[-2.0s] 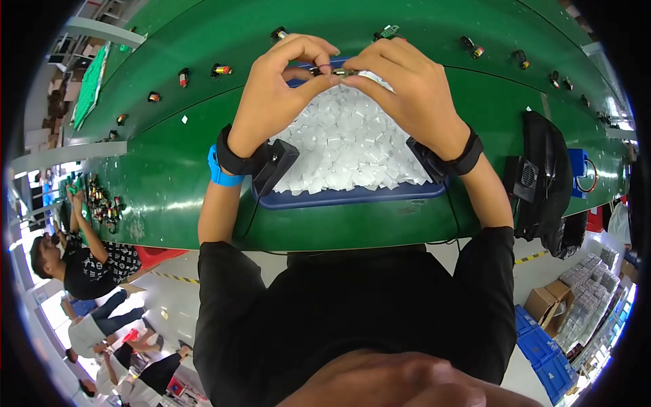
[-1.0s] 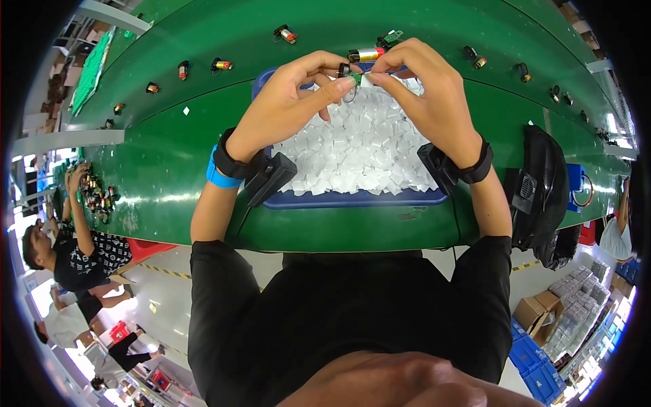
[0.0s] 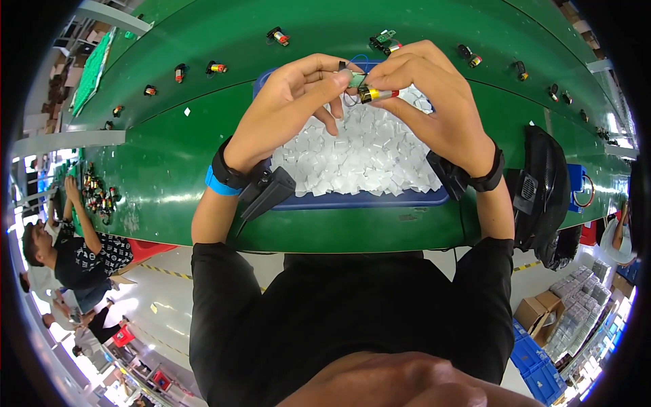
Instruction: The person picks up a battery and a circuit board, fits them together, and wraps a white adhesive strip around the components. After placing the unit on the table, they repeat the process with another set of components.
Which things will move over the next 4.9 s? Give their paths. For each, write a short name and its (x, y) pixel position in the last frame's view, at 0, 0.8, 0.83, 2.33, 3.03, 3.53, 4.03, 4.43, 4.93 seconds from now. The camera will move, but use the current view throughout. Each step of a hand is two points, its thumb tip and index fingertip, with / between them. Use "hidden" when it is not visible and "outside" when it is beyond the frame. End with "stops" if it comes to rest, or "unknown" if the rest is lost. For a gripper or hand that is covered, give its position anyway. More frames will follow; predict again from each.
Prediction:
battery and circuit board unit: (365, 86) (366, 79) (364, 76) (357, 82) (341, 35) (325, 35) (305, 36) stops
battery and circuit board unit: (384, 42) (384, 42) (384, 42) (384, 42) (384, 42) (354, 40) (359, 85) (356, 61) (341, 70)
left hand: (349, 84)/(357, 73) (361, 96)/(362, 70) (359, 92)/(359, 66) (360, 96)/(355, 61) (354, 42)/(343, 48) (347, 41)/(340, 25) (363, 94)/(349, 77) (332, 68)/(322, 51) (329, 68)/(343, 78)
right hand: (381, 106)/(379, 88) (385, 81)/(387, 62) (387, 80)/(391, 60) (371, 96)/(373, 83) (402, 59)/(411, 36) (449, 33)/(457, 12) (383, 80)/(384, 69) (388, 81)/(387, 68) (377, 92)/(376, 79)

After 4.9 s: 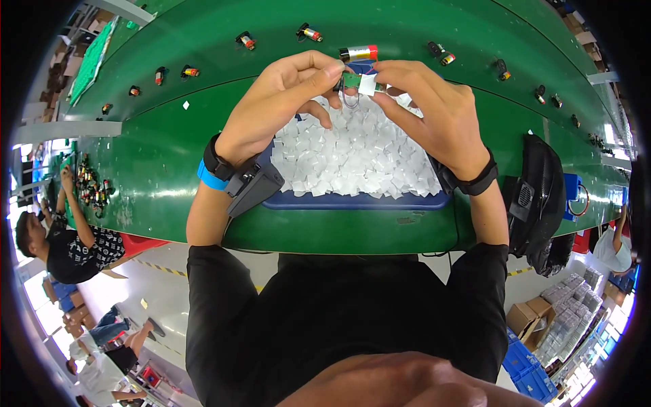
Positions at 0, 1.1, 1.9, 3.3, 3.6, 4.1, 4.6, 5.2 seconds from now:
battery and circuit board unit: (359, 70) (361, 77) (370, 100) (361, 95) (357, 96) (356, 93) (363, 91) (359, 82)
left hand: (338, 67)/(349, 78) (352, 94)/(344, 82) (347, 89)/(359, 93) (341, 75)/(361, 85) (341, 74)/(361, 84) (354, 111)/(358, 86) (367, 108)/(362, 79) (357, 98)/(354, 68)
right hand: (383, 94)/(384, 80) (400, 74)/(396, 54) (383, 108)/(383, 89) (382, 109)/(375, 90) (376, 112)/(371, 91) (384, 98)/(377, 88) (385, 98)/(378, 84) (374, 95)/(384, 69)

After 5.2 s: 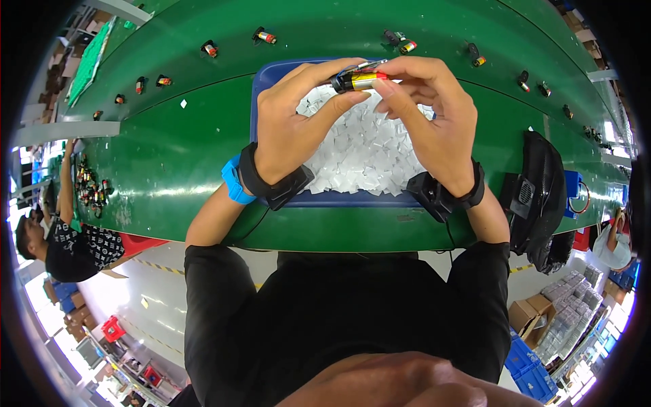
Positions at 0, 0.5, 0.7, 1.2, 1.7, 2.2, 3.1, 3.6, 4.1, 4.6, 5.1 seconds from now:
battery and circuit board unit: (360, 78) (359, 79) (359, 82) (357, 70) (362, 90) (330, 19) (310, 24) stops
battery and circuit board unit: (400, 42) (400, 42) (400, 42) (400, 42) (400, 42) (400, 42) (400, 42) (388, 36) (403, 91) (409, 87) (400, 101)
left hand: (358, 94)/(355, 64) (356, 97)/(352, 63) (356, 96)/(358, 65) (344, 68)/(358, 79) (348, 73)/(355, 105) (334, 19)/(327, 37) (372, 33)/(366, 26) (384, 47)/(373, 38) (374, 108)/(369, 98) (380, 115)/(380, 94) (382, 136)/(385, 103)
right hand: (375, 91)/(385, 65) (379, 85)/(368, 79) (379, 87)/(365, 83) (378, 92)/(378, 73) (372, 102)/(367, 78) (391, 81)/(391, 52) (401, 90)/(399, 83) (411, 102)/(409, 92) (398, 122)/(400, 105) (407, 120)/(410, 107) (400, 125)/(406, 111)

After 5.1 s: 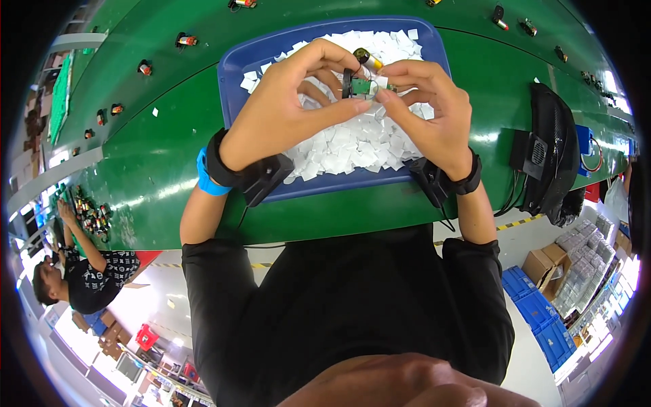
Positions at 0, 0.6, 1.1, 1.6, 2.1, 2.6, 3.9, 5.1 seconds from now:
battery and circuit board unit: (365, 79) (364, 84) (363, 76) (367, 76) (379, 86) (375, 92) (373, 110) (365, 88)
left hand: (361, 111)/(359, 70) (369, 113)/(356, 73) (363, 106)/(349, 71) (367, 107)/(362, 70) (372, 118)/(368, 84) (359, 102)/(355, 86) (361, 86)/(362, 77) (367, 85)/(385, 81)
right hand: (382, 93)/(386, 75) (384, 88)/(385, 80) (396, 88)/(392, 79) (407, 70)/(402, 48) (389, 91)/(381, 61) (382, 103)/(383, 78) (387, 117)/(383, 109) (389, 111)/(396, 93)

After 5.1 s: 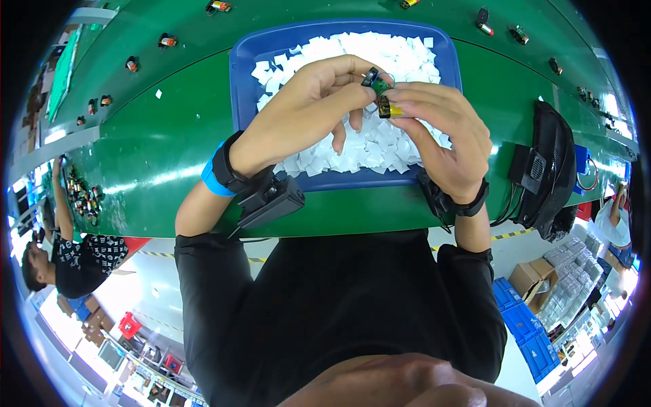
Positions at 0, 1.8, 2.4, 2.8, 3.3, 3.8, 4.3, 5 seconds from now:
battery and circuit board unit: (382, 97) (377, 103) (381, 85) (383, 84) (387, 84) (400, 74) (411, 84) (415, 84)
left hand: (373, 89)/(389, 86) (377, 75)/(386, 96) (375, 102)/(390, 77) (379, 108)/(393, 78) (391, 110)/(395, 83) (381, 89)/(382, 59) (386, 105)/(397, 65) (388, 103)/(409, 67)
right hand: (392, 117)/(402, 101) (392, 125)/(398, 114) (400, 103)/(408, 92) (404, 101)/(412, 87) (404, 97)/(412, 86) (413, 94)/(423, 74) (408, 104)/(415, 81) (424, 99)/(431, 69)

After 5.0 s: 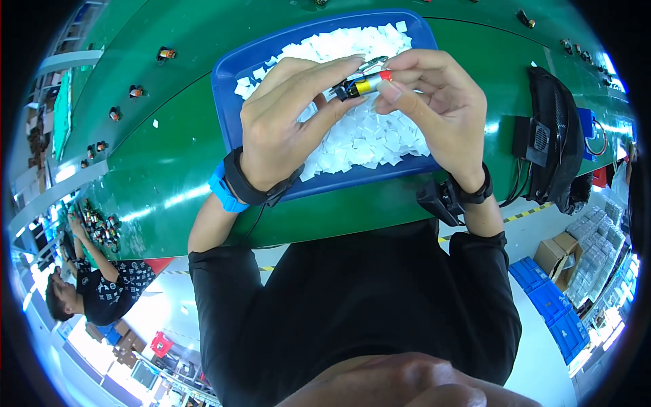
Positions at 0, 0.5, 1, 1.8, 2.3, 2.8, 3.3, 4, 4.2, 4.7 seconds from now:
battery and circuit board unit: (362, 81) (366, 82) (368, 85) (366, 94) (315, 72) (268, 57) (227, 48) stops
battery and circuit board unit: (321, 2) (321, 2) (321, 2) (321, 2) (321, 2) (321, 2) (382, 87) (368, 70) (368, 72) (369, 65)
left hand: (353, 103)/(361, 62) (351, 102)/(363, 62) (354, 99)/(371, 66) (366, 94)/(376, 92) outside outside (366, 87)/(366, 63) (369, 99)/(366, 75) (369, 102)/(368, 74) (366, 85)/(366, 65)
right hand: (388, 91)/(389, 57) (391, 87)/(392, 59) (392, 90)/(400, 54) (375, 114)/(372, 81) (380, 102)/(380, 59) (383, 100)/(379, 69) (395, 87)/(385, 67) (390, 94)/(391, 67) (386, 95)/(390, 70) (393, 85)/(395, 71)

